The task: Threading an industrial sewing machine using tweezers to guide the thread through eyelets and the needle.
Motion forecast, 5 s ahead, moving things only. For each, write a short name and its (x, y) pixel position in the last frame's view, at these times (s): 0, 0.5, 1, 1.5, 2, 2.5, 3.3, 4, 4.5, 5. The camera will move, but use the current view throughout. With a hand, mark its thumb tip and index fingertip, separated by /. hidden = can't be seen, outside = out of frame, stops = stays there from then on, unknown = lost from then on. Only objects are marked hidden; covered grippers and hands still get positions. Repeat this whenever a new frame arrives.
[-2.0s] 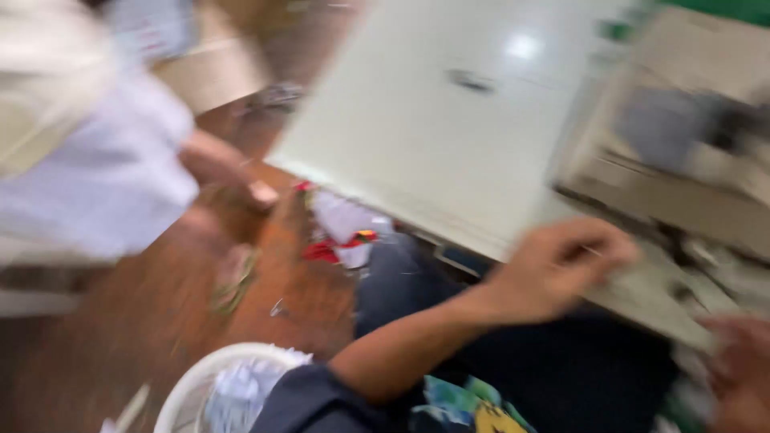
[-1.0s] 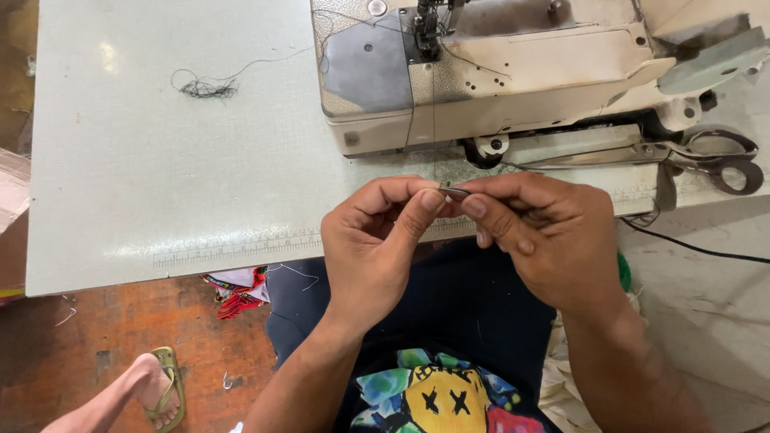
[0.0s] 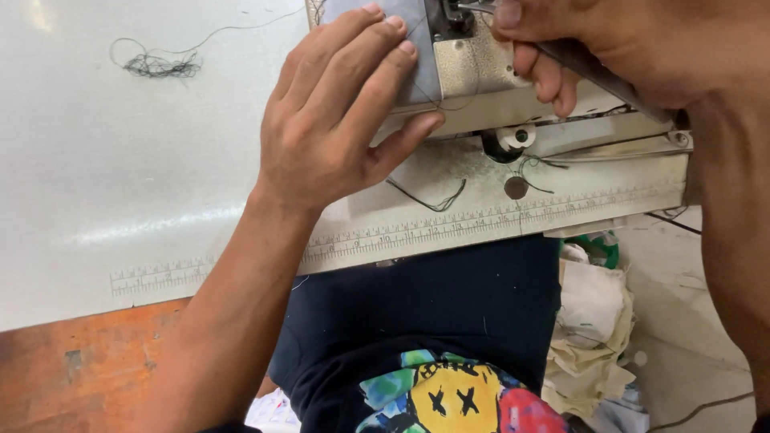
dark sewing thread strand: (469, 99) (467, 116) (468, 115) (467, 115) (468, 115) (468, 116) (467, 114) (466, 115) (465, 113) (469, 108)
right hand: (494, 17)/(507, 60) (507, 16)/(502, 38) (501, 17)/(500, 47) (501, 16)/(501, 42) (502, 17)/(507, 51) (501, 17)/(501, 37) (500, 17)/(507, 50) (501, 15)/(512, 53) (500, 13)/(502, 42) (507, 14)/(498, 41)

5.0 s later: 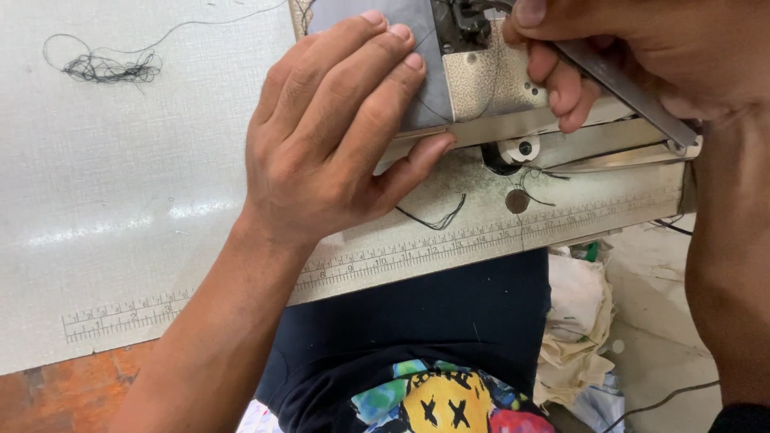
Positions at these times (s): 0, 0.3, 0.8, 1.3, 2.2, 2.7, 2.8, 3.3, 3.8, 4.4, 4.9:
metal tweezers: (592, 65) (595, 64) (608, 198) (564, 214) (541, 227) (528, 235) (528, 235) (528, 235) (528, 235) (528, 235) (517, 212)
large tailor's scissors: (671, 148) (671, 148) (671, 148) (671, 148) (671, 148) (671, 148) (676, 161) (605, 277) (592, 195) (683, 141) (683, 141)
dark sewing thread strand: (472, 119) (473, 121) (484, 151) (480, 162) (478, 182) (512, 194) (517, 197) (528, 177) (487, 175) (465, 140) (488, 162)
short dark thread scrap: (437, 227) (437, 227) (437, 227) (437, 227) (437, 227) (437, 227) (437, 227) (437, 227) (437, 227) (437, 227) (462, 240)
left hand: (454, 125)/(416, 66) (453, 129)/(418, 69) (458, 150)/(440, 90) (469, 153)/(458, 164) (518, 255)/(573, 241) (503, 237)/(485, 272) (518, 245)/(494, 281) (520, 236)/(517, 289) (509, 242)/(498, 253) (426, 200)/(421, 197) (467, 229)/(465, 220)
right hand: (518, 18)/(505, 45) (524, 22)/(514, 46) (553, 136)/(553, 150) (562, 223)/(552, 220) (492, 267)/(491, 243) (586, 191)/(616, 143) (585, 182)/(619, 145) (564, 278)/(568, 270) (566, 201)/(580, 211) (468, 218)/(478, 185) (559, 246)/(507, 204)

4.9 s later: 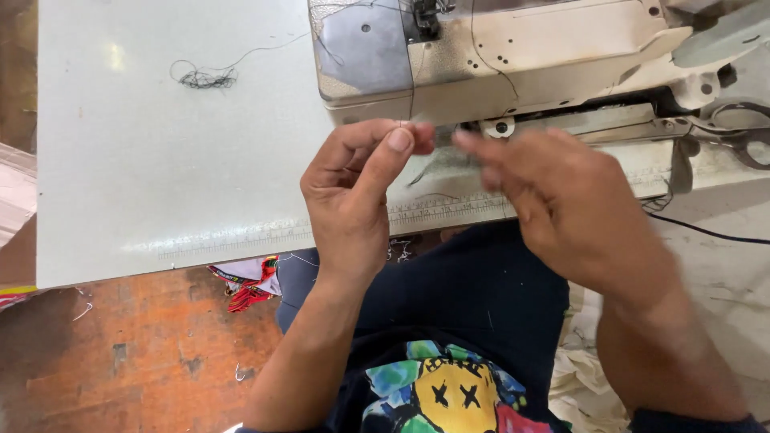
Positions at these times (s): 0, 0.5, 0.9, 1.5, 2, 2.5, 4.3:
metal tweezers: (476, 162) (492, 139) (466, 134) (496, 84) hidden hidden (555, 58)
dark sewing thread strand: (411, 91) (416, 93) (415, 89) (452, 109) (452, 106) (458, 112) (446, 105)
left hand: (403, 138)/(404, 136) (427, 148)/(428, 141) (440, 146)/(436, 134) (443, 140)/(421, 87) (424, 95)/(394, 56) stops
right hand: (506, 184)/(466, 154) (496, 159)/(491, 133) (477, 145)/(468, 121) (498, 97)/(495, 96) (480, 16)/(489, 53) (493, 12)/(491, 59) (483, 13)/(485, 47)

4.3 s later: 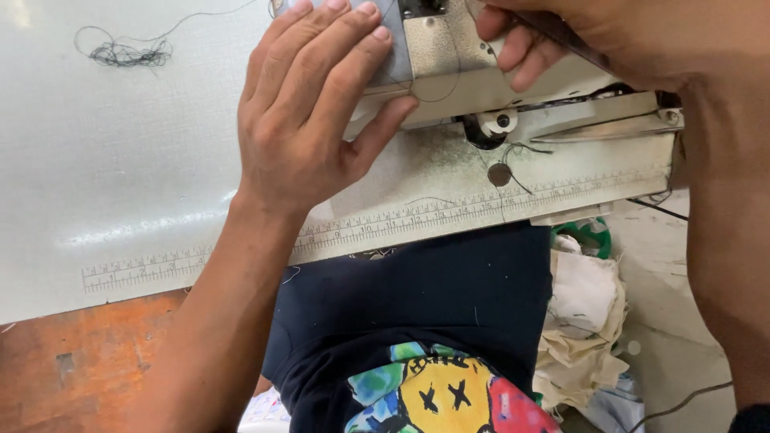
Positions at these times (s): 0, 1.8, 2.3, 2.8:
right hand: outside/(490, 26) (467, 174)/(473, 154) (468, 173)/(472, 153) (479, 179)/(483, 155)

